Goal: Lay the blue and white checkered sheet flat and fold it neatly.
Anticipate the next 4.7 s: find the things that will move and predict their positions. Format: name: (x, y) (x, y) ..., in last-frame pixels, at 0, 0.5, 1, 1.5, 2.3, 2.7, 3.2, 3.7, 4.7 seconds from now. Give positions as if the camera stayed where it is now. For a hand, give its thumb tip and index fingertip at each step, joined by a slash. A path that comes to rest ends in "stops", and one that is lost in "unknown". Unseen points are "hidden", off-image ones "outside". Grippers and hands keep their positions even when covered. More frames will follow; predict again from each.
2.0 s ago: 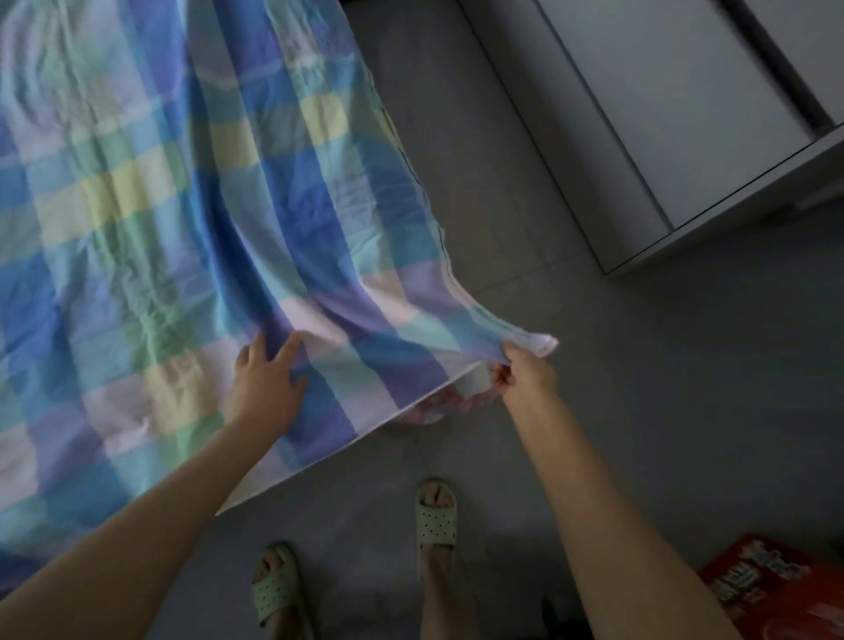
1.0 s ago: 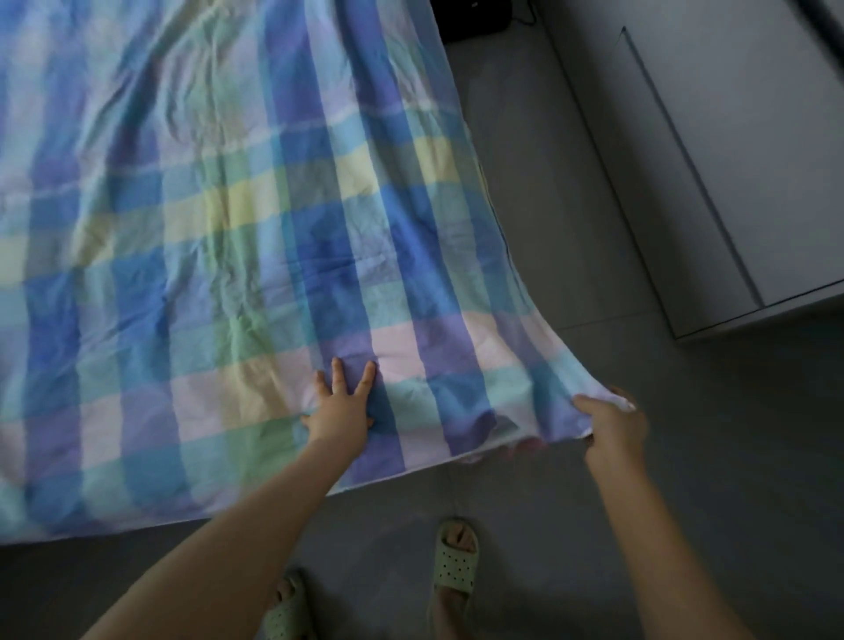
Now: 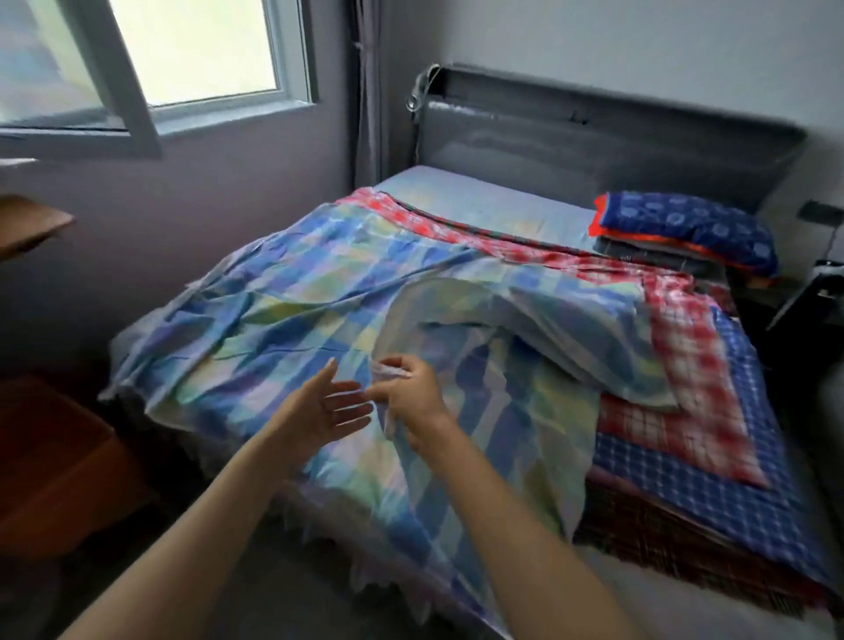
blue and white checkered sheet: (382, 323) (343, 304) (353, 301) (267, 272) (239, 284) (226, 292) (218, 295) (196, 292) (207, 304)
left hand: (339, 365)/(359, 389) (310, 385)/(310, 384) (281, 371)/(279, 376) (145, 324)/(139, 322) (150, 358)/(154, 362) (141, 365)/(137, 367) (129, 367)/(129, 369) (118, 355)/(120, 355) (103, 390)/(105, 389)
right hand: (369, 396)/(372, 368) (315, 390)/(314, 381) (345, 368)/(353, 380) (256, 292)/(271, 290) (141, 359)/(146, 363) (146, 366)/(141, 371) (148, 367)/(142, 376) (122, 350)/(118, 352) (138, 353)/(132, 349)

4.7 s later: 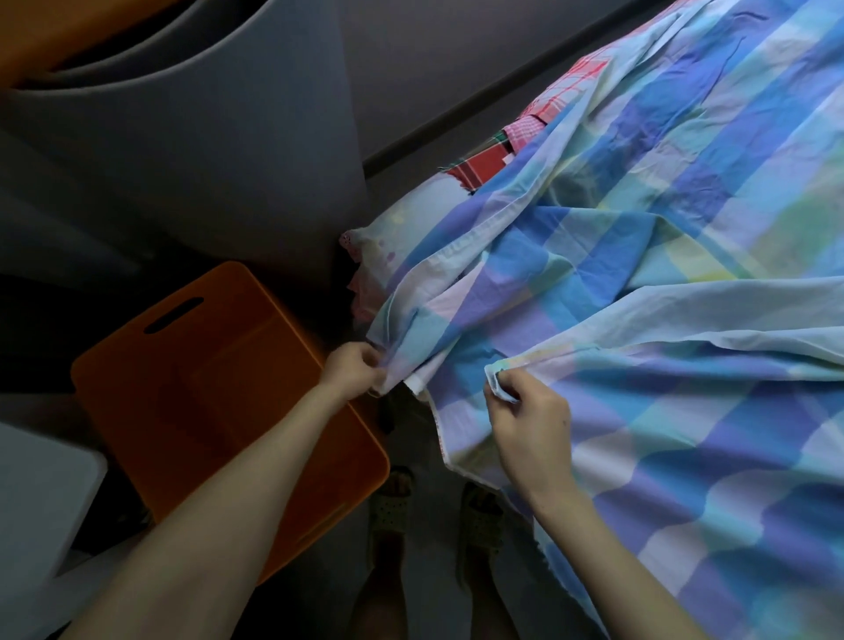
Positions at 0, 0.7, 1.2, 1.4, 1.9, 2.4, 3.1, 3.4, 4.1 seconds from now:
blue and white checkered sheet: (659, 310) (668, 283) (678, 286) (677, 288) (679, 289) (664, 282) (670, 275) (757, 279) hidden
left hand: (386, 369)/(383, 357) (405, 287)/(400, 294) (411, 313)/(424, 319) (427, 339)/(426, 319) (415, 300)/(435, 320) (390, 250)/(391, 259) (381, 267)/(366, 279) (440, 289)/(437, 272) outside/(822, 276)
right hand: (497, 395)/(502, 405) (422, 299)/(412, 298) (423, 316)/(412, 305) (432, 310)/(416, 306) (419, 318)/(417, 307) (480, 296)/(480, 313) (478, 299)/(481, 314) (478, 287)/(472, 296) outside

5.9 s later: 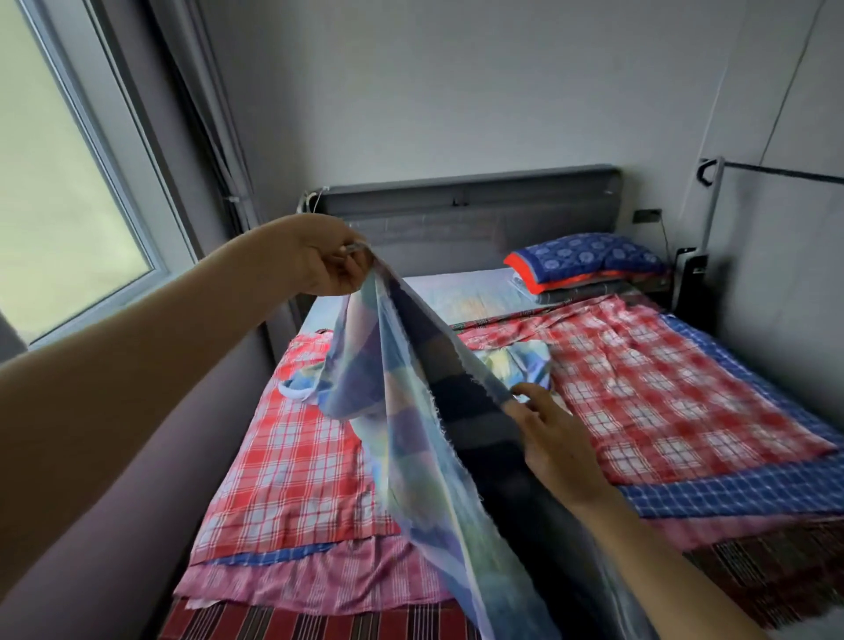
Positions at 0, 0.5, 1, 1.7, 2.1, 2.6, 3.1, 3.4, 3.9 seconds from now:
blue and white checkered sheet: (442, 442) (500, 422) (508, 422) (463, 380) (467, 396) (484, 321) (500, 318) (518, 309) (477, 317)
right hand: (525, 413)/(504, 394) (484, 444)/(486, 456) (558, 393)/(538, 378) (460, 285)/(440, 285) (527, 356)/(524, 358) (515, 344)/(536, 334) (607, 294)/(602, 285) (642, 221)/(642, 234) (610, 266)/(611, 263)

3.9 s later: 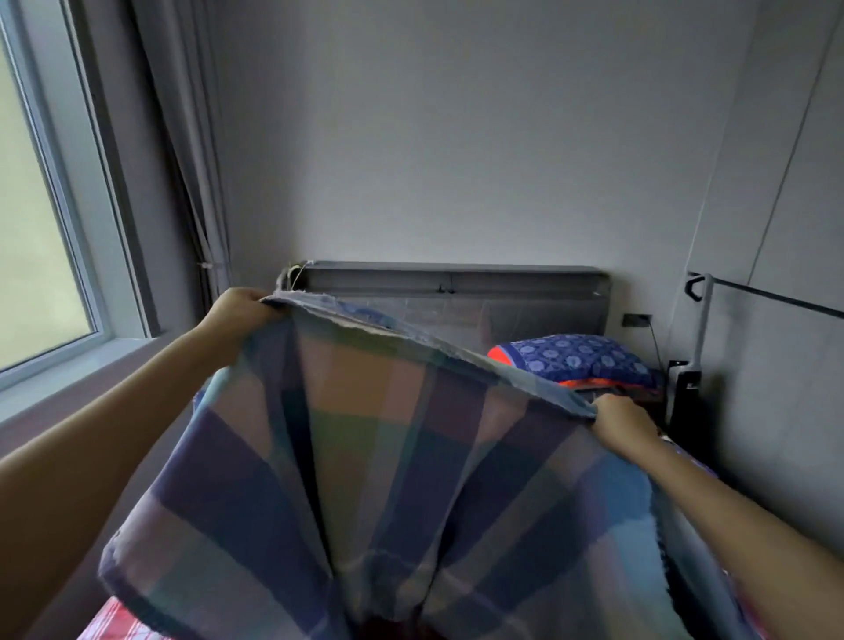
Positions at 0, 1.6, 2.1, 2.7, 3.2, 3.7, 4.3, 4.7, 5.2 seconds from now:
blue and white checkered sheet: (409, 482) (357, 616) outside outside outside outside outside (450, 625) (426, 598)
right hand: (586, 419)/(588, 413) outside unknown

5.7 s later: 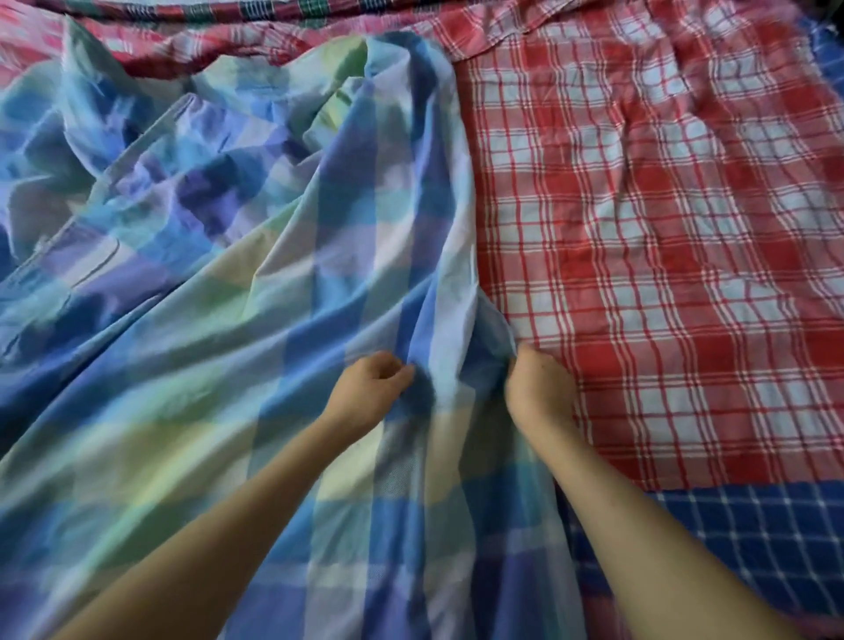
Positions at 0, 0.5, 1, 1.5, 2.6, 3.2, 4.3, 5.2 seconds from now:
blue and white checkered sheet: (264, 337) (229, 402) (229, 402) (131, 409) outside outside outside outside
left hand: (411, 364)/(402, 389) (99, 517)/(108, 526) outside outside outside outside outside outside
right hand: (528, 361)/(522, 356) (317, 417)/(324, 407) outside outside outside outside outside outside

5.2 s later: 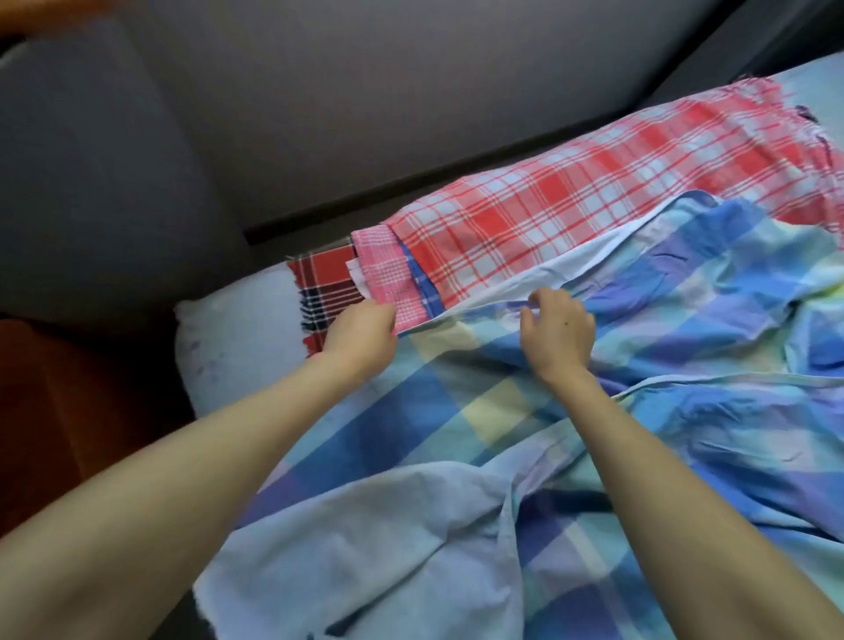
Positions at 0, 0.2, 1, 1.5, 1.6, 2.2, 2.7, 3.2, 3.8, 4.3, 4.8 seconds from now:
blue and white checkered sheet: (567, 442) (606, 428) (721, 344) (767, 359) (779, 362) outside (810, 437) (813, 433) (798, 294) (723, 278) (713, 307)
left hand: (387, 329)/(383, 330) (464, 307)/(455, 309) (538, 237)/(532, 241) (666, 214)/(648, 212) (703, 213)/(678, 212) (673, 344)/(691, 340) (678, 333)/(698, 308) (687, 321)/(695, 312) (706, 135)/(720, 128) (639, 155)/(635, 159) (755, 155)/(728, 157)
right hand: (533, 308)/(538, 300) (587, 302)/(590, 301) (598, 221)/(586, 227) (704, 343)/(753, 340) (695, 344)/(744, 341) outside (805, 388)/(793, 407) outside outside (778, 148)/(802, 126) (704, 235)/(734, 225)

